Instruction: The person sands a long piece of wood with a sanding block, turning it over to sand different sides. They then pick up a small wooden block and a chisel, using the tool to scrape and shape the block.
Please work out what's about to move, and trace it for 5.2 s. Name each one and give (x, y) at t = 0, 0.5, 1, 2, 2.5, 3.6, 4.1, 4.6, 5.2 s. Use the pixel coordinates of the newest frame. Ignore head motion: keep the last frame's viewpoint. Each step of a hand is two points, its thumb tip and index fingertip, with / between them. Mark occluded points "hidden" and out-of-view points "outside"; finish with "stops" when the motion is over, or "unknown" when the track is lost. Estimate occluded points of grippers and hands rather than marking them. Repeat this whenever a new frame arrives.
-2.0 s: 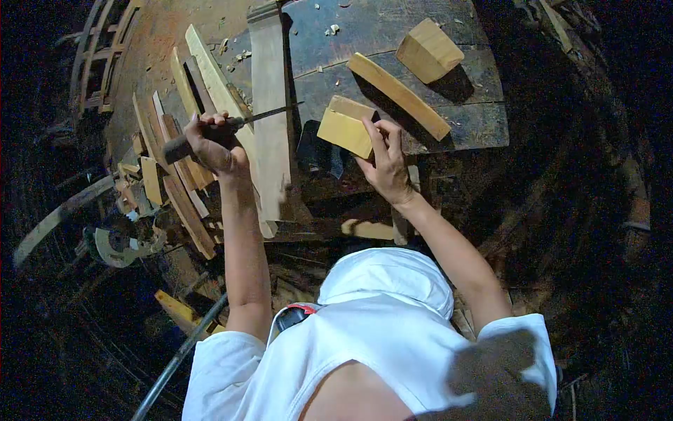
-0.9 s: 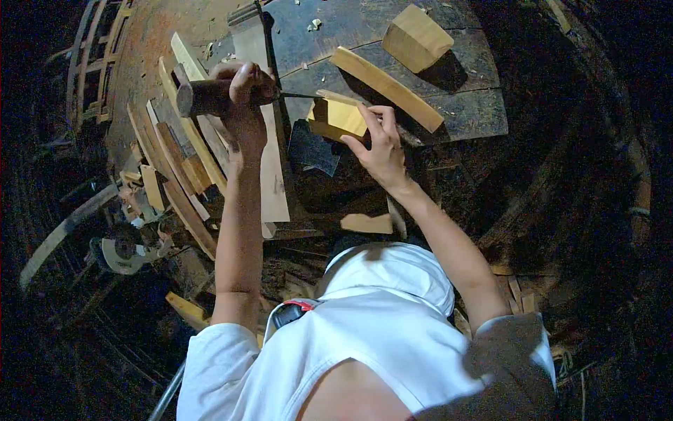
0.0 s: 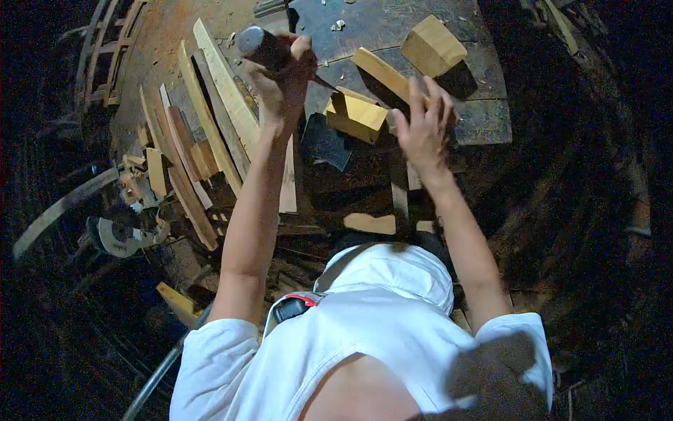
chisel with dark wooden handle: (286, 63) (299, 63) (291, 68) (272, 93) (242, 89) (314, 52) (325, 40) (328, 31) (322, 25)
long curved wooden bar: (400, 84) (356, 66) (266, 43) (400, 91) stops
left hand: (307, 38)/(303, 38) (317, 45)/(314, 54) (312, 52)/(309, 60) (270, 64)/(271, 73) (223, 67)/(221, 75) (345, 33)/(337, 36) (357, 22)/(348, 33) (357, 14)/(341, 22) (360, 6)/(342, 13)
right hand: (396, 113)/(411, 83) (340, 42)/outside (300, 71)/(260, 27) (361, 127)/(375, 94) (352, 137)/(367, 105) stops

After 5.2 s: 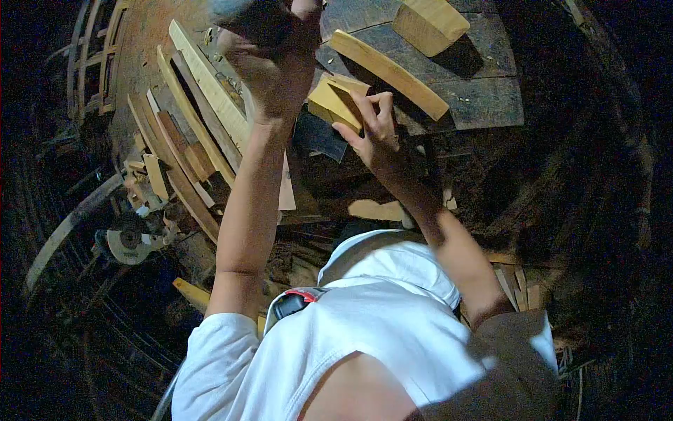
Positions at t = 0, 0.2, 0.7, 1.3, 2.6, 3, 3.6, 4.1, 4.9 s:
chisel with dark wooden handle: (271, 25) (280, 30) (285, 27) (310, 30) (307, 53) (301, 67) (302, 58) (243, 97) (279, 116)
small yellow angled wooden block: (334, 104) (335, 104) (334, 103) (341, 112) (341, 115) (341, 115) (341, 115) (341, 115) (347, 132)
long curved wooden bar: (391, 72) (391, 72) (391, 72) (391, 72) outside (228, 69) (273, 3) (393, 67) (399, 69)
left hand: outside/(293, 5) (316, 1)/(298, 14) outside/(301, 14) (345, 10)/(330, 28) (333, 35)/(319, 32) (332, 39)/(319, 39) (330, 43)/(318, 42) (231, 63)/(230, 70) (315, 116)/(308, 95)
right hand: (340, 128)/(353, 92) (339, 126)/(353, 91) (338, 126)/(354, 91) (352, 120)/(360, 82) (328, 53)/outside (317, 108)/(235, 20) (351, 93)/(321, 6) (387, 88)/(391, 54) (372, 156)/(362, 120)

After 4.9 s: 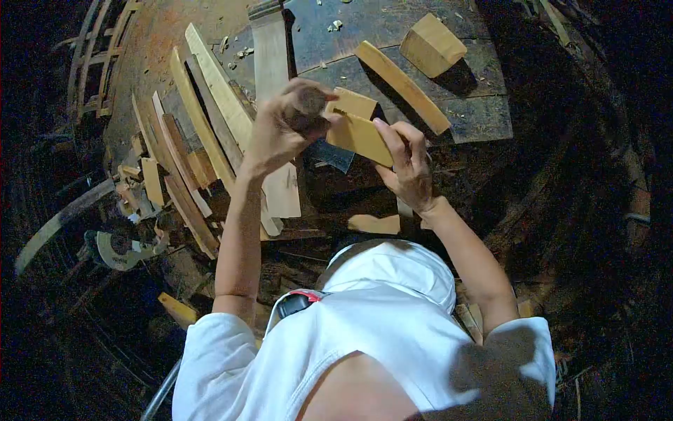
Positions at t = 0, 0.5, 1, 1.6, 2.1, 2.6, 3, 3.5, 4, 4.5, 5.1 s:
chisel with dark wooden handle: (305, 114) (287, 118) (301, 128) (316, 119) (309, 124) (299, 124) (294, 106) (248, 75) (281, 51) (295, 49) (299, 58)
small yellow angled wooden block: (360, 137) (359, 165) (366, 162) (366, 162) (366, 152) (370, 148) (356, 136) (355, 121) (352, 120) stops
left hand: (338, 116)/(332, 98) (323, 110)/(317, 121) (337, 128)/(333, 126) (343, 122)/(340, 121) (332, 131)/(334, 120) (329, 118)/(329, 117) (317, 107)/(320, 100) (269, 37)/(267, 47) (291, 16)/(289, 29) (319, 23)/(300, 36) (321, 22)/(315, 39)
right hand: (379, 162)/(376, 124) (379, 179)/(375, 153) (384, 183)/(385, 148) (383, 181)/(385, 146) (384, 179)/(385, 130) (381, 174)/(387, 125) (365, 162)/(376, 116) (355, 139)/(390, 99) (362, 139)/(385, 109) (361, 137)/(378, 112) (362, 137)/(377, 113)

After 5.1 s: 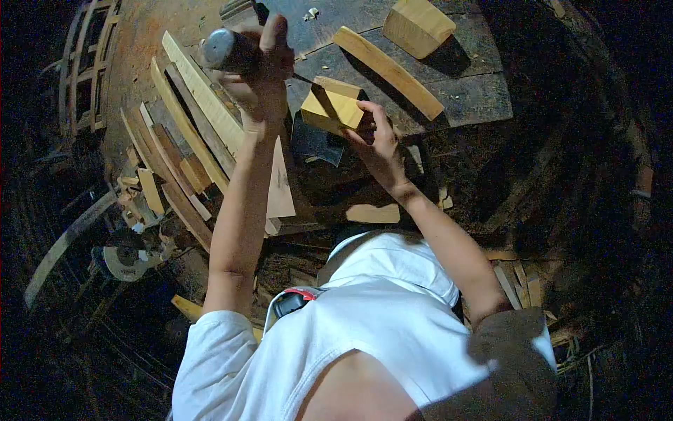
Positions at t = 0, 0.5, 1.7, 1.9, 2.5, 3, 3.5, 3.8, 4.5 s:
chisel with dark wooden handle: (258, 61) (249, 67) (258, 82) (267, 79) (259, 87) (263, 87) (254, 89) (245, 92) (173, 162)
small yellow angled wooden block: (332, 111) (331, 111) (331, 110) (324, 125) (324, 125) (324, 125) (324, 125) (324, 125) (324, 146)
long curved wooden bar: (391, 71) (391, 71) (391, 71) (383, 67) (224, 75) (157, 74) (233, 16) (356, 56) (343, 90)
left hand: (274, 20)/(272, 38) (262, 24)/(260, 44) (282, 36)/(280, 53) (282, 40)/(282, 56) (274, 59)/(272, 69) (281, 67)/(267, 69) (262, 59)/(263, 69) (247, 61)/(253, 76) (145, 149)/(156, 152)
right hand: (346, 129)/(360, 102) (347, 128)/(358, 102) (353, 127)/(363, 96) (379, 99)/(392, 66) (267, 131)/(216, 65) (218, 151)/(129, 128) (298, 71)/(262, 11) (365, 83)/(368, 48) (335, 160)/(333, 149)

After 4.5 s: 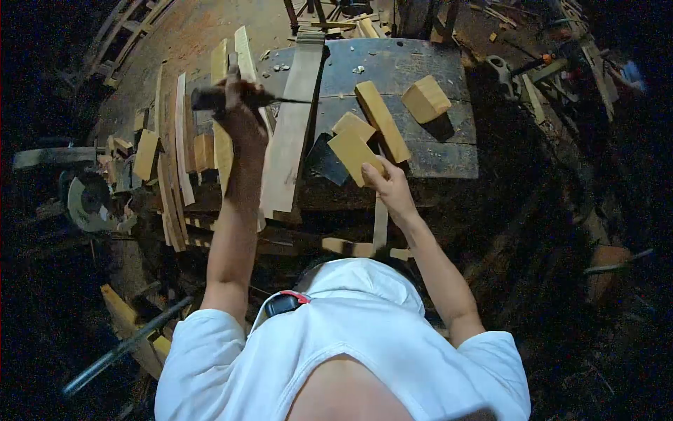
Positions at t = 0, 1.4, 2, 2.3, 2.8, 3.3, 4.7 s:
chisel with dark wooden handle: (247, 99) (305, 183) (328, 179) (407, 198) (397, 181) (385, 196) (378, 190)
small yellow angled wooden block: (355, 156) (321, 156) (315, 139) (294, 159) (324, 166) (336, 154) (351, 140)
left hand: (235, 73)/(240, 82) (297, 143)/(311, 146) (282, 142)/(297, 136) (263, 142)/(282, 134) (318, 153)/(326, 152) (327, 137)/(323, 128) (337, 136)/(338, 131)
right hand: (364, 165)/(360, 162) (380, 167)/(367, 183) (366, 172)/(350, 171) (419, 169)/(405, 179) (391, 152)/(391, 148) (376, 183)/(375, 157) (367, 170)/(364, 149)

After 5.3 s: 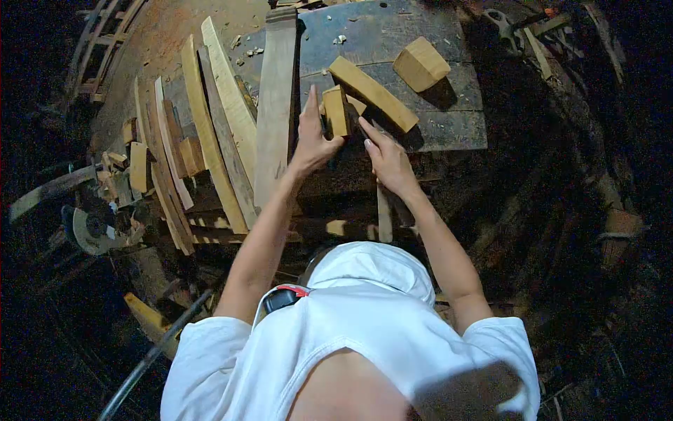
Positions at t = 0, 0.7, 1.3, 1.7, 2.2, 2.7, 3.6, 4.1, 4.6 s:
chisel with dark wooden handle: (384, 168) (381, 157) (376, 145) (372, 141) (378, 149) (368, 132) (366, 126) (377, 144) (371, 133)
left hand: (339, 129)/(312, 86) (346, 127)/(326, 82) stops
right hand: (369, 142)/(364, 119) (368, 145)/(363, 120) (370, 143)/(358, 113) (366, 140)/(353, 110) (370, 145)/(357, 118) (363, 133)/(350, 105) (358, 124)/(347, 94) (368, 140)/(354, 110) (365, 135)/(351, 108)

